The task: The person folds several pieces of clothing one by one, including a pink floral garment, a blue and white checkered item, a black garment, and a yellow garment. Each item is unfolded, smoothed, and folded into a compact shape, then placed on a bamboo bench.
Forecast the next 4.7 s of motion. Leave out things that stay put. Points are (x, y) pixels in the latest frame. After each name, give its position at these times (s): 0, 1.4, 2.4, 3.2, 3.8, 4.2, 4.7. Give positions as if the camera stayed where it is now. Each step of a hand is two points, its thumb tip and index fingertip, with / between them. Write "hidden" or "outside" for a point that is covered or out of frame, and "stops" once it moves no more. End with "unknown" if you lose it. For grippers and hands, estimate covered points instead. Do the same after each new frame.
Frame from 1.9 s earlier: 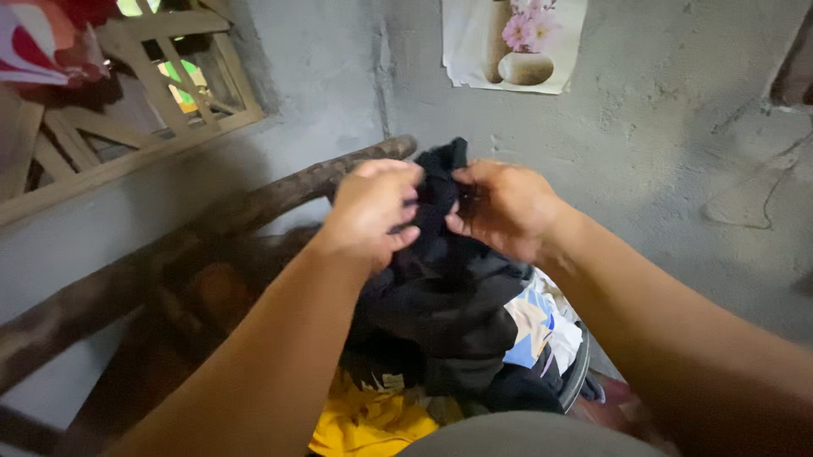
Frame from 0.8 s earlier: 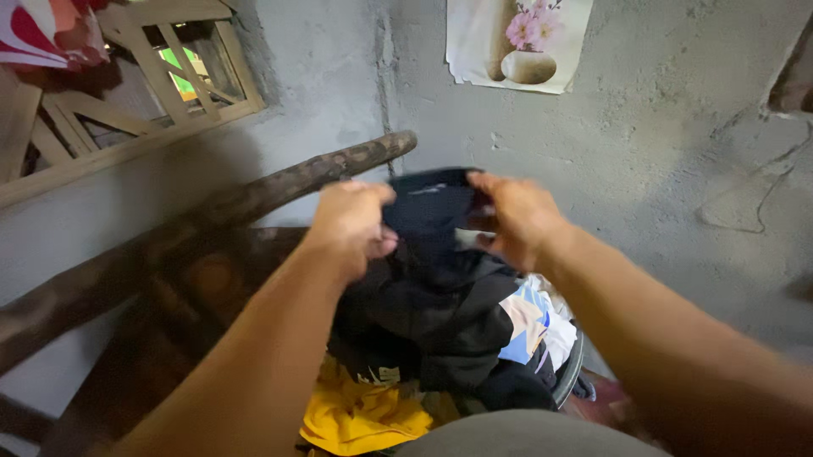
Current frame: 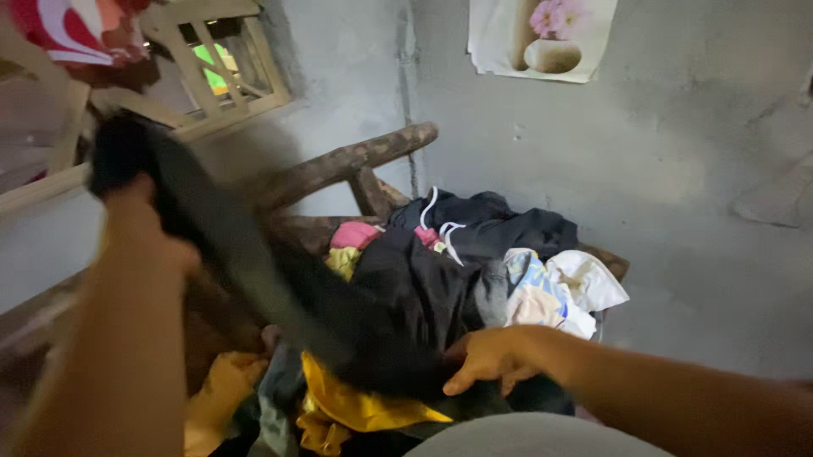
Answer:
black garment: (267, 286) (665, 156) outside hidden hidden hidden hidden
yellow T-shirt with black print: (360, 404) (360, 404) (360, 404) (360, 404) (360, 404) (378, 344) (405, 237)
left hand: (353, 134)/(323, 138) (492, 64)/(480, 72) outside outside (463, 336)/(454, 342) (373, 423)/(379, 401) (430, 206)/(445, 209)
right hand: (450, 383)/(452, 360) (514, 288)/(522, 266) unknown

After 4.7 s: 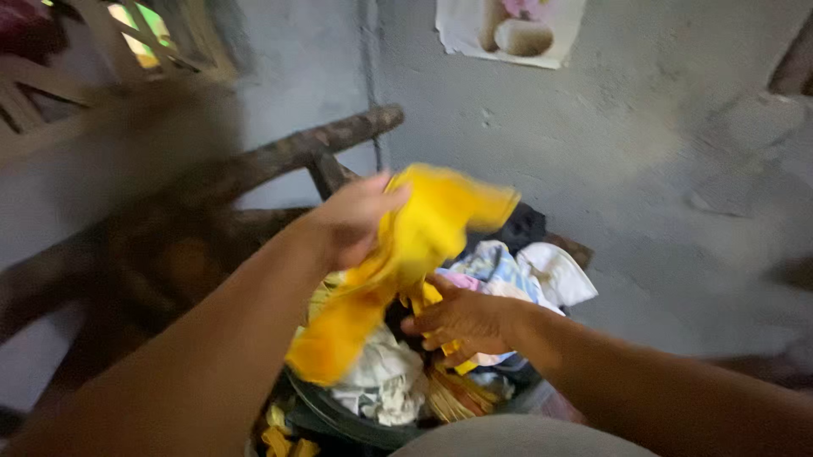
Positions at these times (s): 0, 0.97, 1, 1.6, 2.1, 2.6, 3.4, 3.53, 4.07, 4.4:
yellow T-shirt with black print: (404, 248) (358, 152) (355, 165) (399, 221) (382, 252) (375, 268) (363, 125) (361, 265) (373, 299) (370, 281)
left hand: (403, 192)/(418, 195) (275, 149)/(310, 143) (283, 157)/(318, 150) (307, 202)/(335, 191) (414, 200)/(357, 137) (373, 156)/(376, 162) (314, 171)/(298, 137) (314, 291)/(314, 278) (378, 284)/(380, 276) (370, 280)/(373, 253)
right hand: (412, 328)/(413, 289) (395, 67)/(386, 31) (390, 92)/(384, 68) (479, 155)/(458, 165) (426, 147)/(427, 154) (434, 189)/(427, 193) (448, 141)/(443, 130) (461, 266)/(456, 255) (428, 280)/(409, 264) (411, 229)/(386, 216)

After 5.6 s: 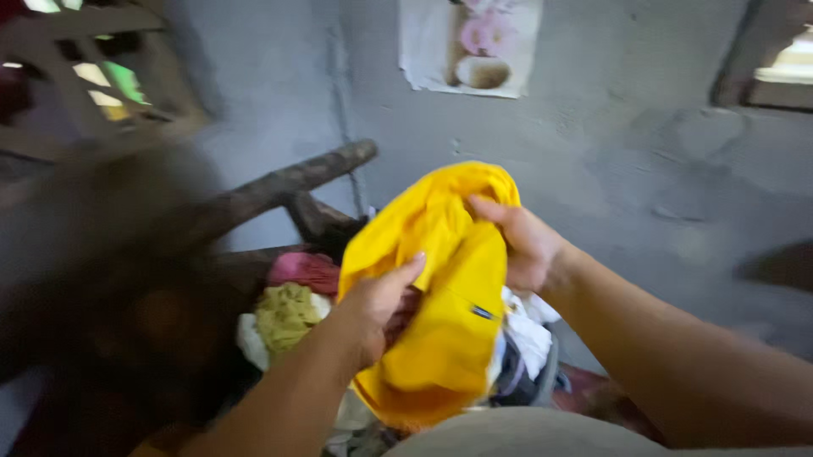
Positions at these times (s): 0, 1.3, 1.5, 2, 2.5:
yellow T-shirt with black print: (434, 292) (434, 306) (450, 309) (448, 312) (451, 300)
left hand: (417, 245)/(424, 275) (434, 211)/(457, 223) (451, 237)/(472, 247) (439, 208)/(475, 226) (473, 238)/(487, 246)
right hand: (466, 198)/(431, 210) (464, 204)/(442, 210) (470, 226)/(458, 214) (484, 191)/(475, 204) (504, 186)/(466, 199)

